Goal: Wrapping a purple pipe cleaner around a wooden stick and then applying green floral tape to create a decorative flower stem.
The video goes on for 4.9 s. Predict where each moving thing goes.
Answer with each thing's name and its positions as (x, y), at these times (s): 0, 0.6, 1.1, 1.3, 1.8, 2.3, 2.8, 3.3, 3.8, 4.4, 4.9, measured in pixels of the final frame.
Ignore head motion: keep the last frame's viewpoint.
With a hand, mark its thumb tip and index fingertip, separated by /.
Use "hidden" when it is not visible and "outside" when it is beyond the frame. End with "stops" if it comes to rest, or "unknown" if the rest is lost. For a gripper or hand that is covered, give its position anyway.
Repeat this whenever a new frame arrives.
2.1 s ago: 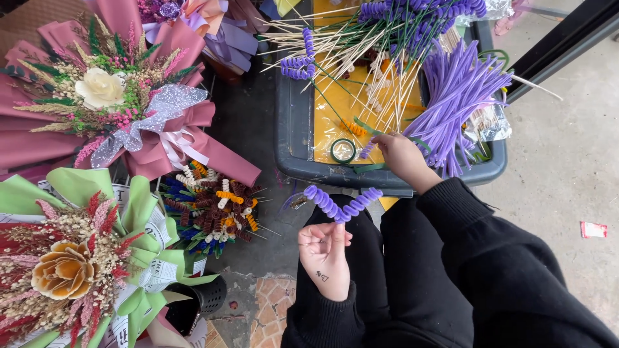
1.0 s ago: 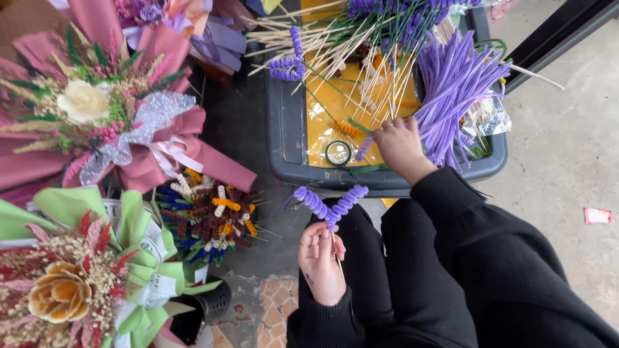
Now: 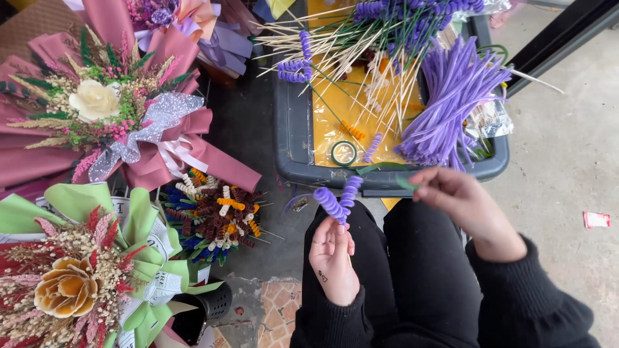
purple pipe cleaner flower on a wooden stick: (341, 213) (392, 226) (413, 233) (414, 234) (413, 252) (411, 249) (408, 258) (397, 259) (400, 262) (404, 259) (415, 273)
roll of green floral tape: (343, 154) (357, 159) stops
left hand: (340, 228)/(337, 215) (386, 247)/(388, 235) (409, 256)/(406, 253) (403, 248)/(408, 254) (399, 258)/(407, 271) (396, 259)/(401, 258) (404, 263)/(404, 266) (405, 268)/(410, 271) (399, 262)/(389, 256) (410, 270)/(402, 271) (413, 277)/(413, 270)
right hand: (419, 192)/(409, 183) (411, 249)/(405, 239) (419, 258)/(421, 250) (418, 263)/(419, 256) (414, 264)/(414, 260) (410, 259)/(412, 259) (417, 268)/(422, 273) (405, 270)/(415, 279) (411, 273)/(404, 264) (412, 272)/(404, 264) (417, 289)/(414, 284)

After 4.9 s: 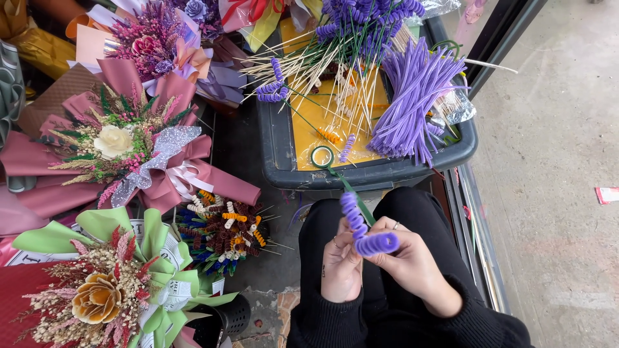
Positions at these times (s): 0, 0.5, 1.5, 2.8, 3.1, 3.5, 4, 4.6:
purple pipe cleaner flower on a wooden stick: (363, 242) (352, 234) (342, 238) (355, 249) (347, 243) (347, 251) (345, 234) (393, 202)
left hand: (363, 246)/(361, 239) (356, 239)/(355, 243) (345, 244)/(350, 244) (350, 251)/(365, 264) (352, 248)/(348, 248) (356, 262)/(360, 258) (349, 243)/(348, 240) (370, 255)/(360, 237)
right hand: (362, 254)/(362, 251) (358, 248)/(354, 242) (356, 257)/(352, 251) (355, 269)/(360, 269) (352, 262)/(344, 257) (350, 274)/(351, 279) (349, 262)/(353, 265) (376, 236)/(383, 238)

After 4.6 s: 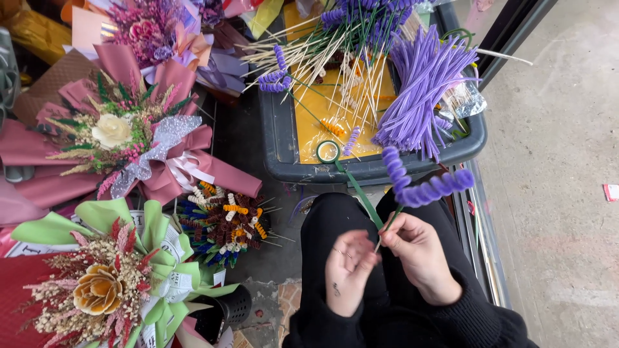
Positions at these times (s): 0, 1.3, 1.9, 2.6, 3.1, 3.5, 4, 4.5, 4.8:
purple pipe cleaner flower on a wooden stick: (401, 201) (386, 184) (381, 181) (404, 188) (414, 168) (377, 173) (394, 180) (366, 185) (369, 179)
left hand: (376, 255)/(366, 235) (374, 247)/(382, 256) (378, 272)/(384, 289) (373, 263)/(385, 265) (379, 246)/(377, 248) (375, 256)/(383, 264) (376, 252)/(382, 254) (367, 240)/(374, 242) (369, 237)/(378, 244)
right hand: (382, 235)/(389, 237) (376, 238)/(384, 243) (383, 260)/(387, 267) (379, 257)/(378, 260) (377, 237)/(383, 240) (377, 252)/(378, 259) (375, 248)/(379, 251) (363, 249)/(365, 257) (372, 252)/(372, 249)

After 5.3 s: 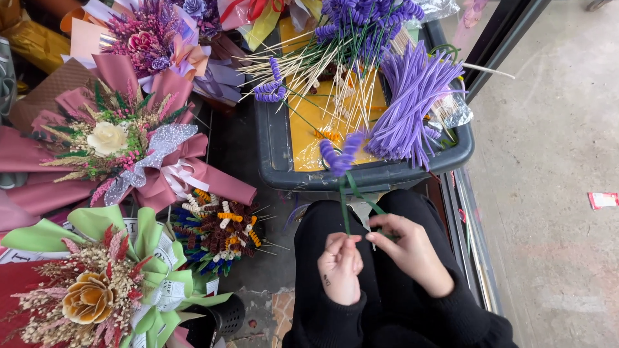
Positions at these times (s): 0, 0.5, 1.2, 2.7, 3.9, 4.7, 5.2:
purple pipe cleaner flower on a wooden stick: (341, 177) (381, 188) (320, 168) hidden hidden hidden hidden
lilac pipe cleaner coil: (349, 147) (349, 147) (349, 147) (349, 147) (331, 147) (303, 162) (303, 162)
left hand: (349, 239)/(359, 240) (372, 243)/(369, 232) (345, 224)/(350, 220) (348, 214)/(369, 218) (348, 214)/(368, 218) (347, 215)/(366, 219) (371, 229)/(365, 217)
right hand: (369, 238)/(368, 225) (365, 227)/(371, 232) (358, 242)/(350, 230) (348, 150)/(353, 141) (331, 172)/(328, 159) (431, 135)/(431, 130) (396, 213)/(397, 199)

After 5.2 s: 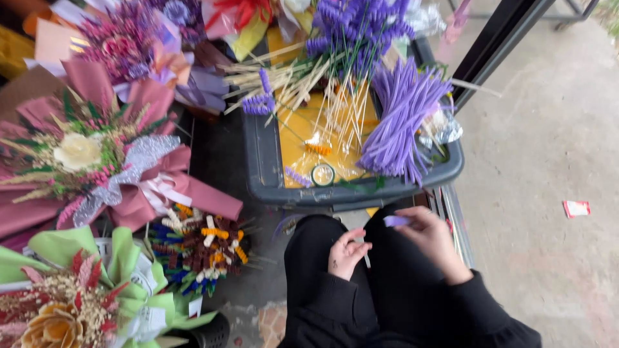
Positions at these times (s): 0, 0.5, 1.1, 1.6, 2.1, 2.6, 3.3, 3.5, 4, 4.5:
lilac pipe cleaner coil: (397, 221) (371, 246) (376, 243) (376, 241) (374, 241) (365, 241) (371, 266) (368, 269) (371, 244) (378, 233)
left hand: (368, 244)/(361, 231) (369, 249)/(365, 242) (367, 249)/(361, 245) (362, 248)/(356, 245) (362, 248)/(356, 244) (369, 250)/(358, 229) (377, 257)/(375, 255) (377, 257)/(375, 255) (364, 247)/(357, 232) (354, 242)/(352, 239)
right hand: (394, 228)/(394, 215) (378, 250)/(377, 243) (387, 243)/(387, 235) (393, 239)/(393, 231) (392, 238)/(391, 230) (377, 248)/(377, 240) (377, 246)/(368, 242) (374, 252)/(370, 250) (381, 245)/(378, 238) (394, 232)/(391, 227)

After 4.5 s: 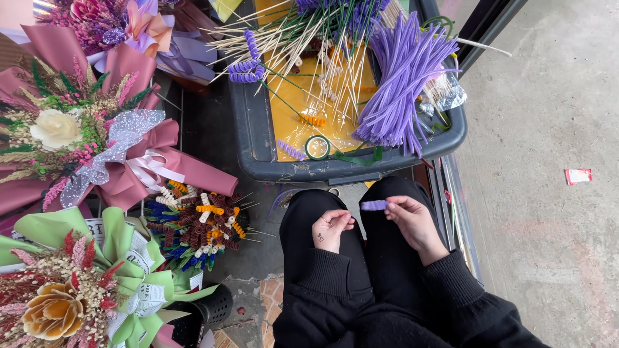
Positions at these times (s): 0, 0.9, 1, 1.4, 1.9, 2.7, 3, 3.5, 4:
lilac pipe cleaner coil: (373, 205) (371, 211) (371, 211) (370, 209) (365, 213) (292, 131) (286, 136) stops
left hand: (349, 214)/(347, 211) (356, 220)/(353, 214) (356, 220)/(352, 215) (350, 217)/(348, 213) (355, 218)/(350, 209) (349, 204)/(349, 195) (351, 201)/(353, 193) (342, 195)/(349, 208) (346, 201)/(349, 205)
right hand: (389, 205)/(387, 199) (388, 204)/(385, 200) (389, 204)/(385, 200) (392, 202)/(389, 197) (379, 210)/(376, 205) (303, 137)/(304, 135) (313, 131)/(312, 132) (324, 131)/(330, 147) (308, 145)/(284, 130)

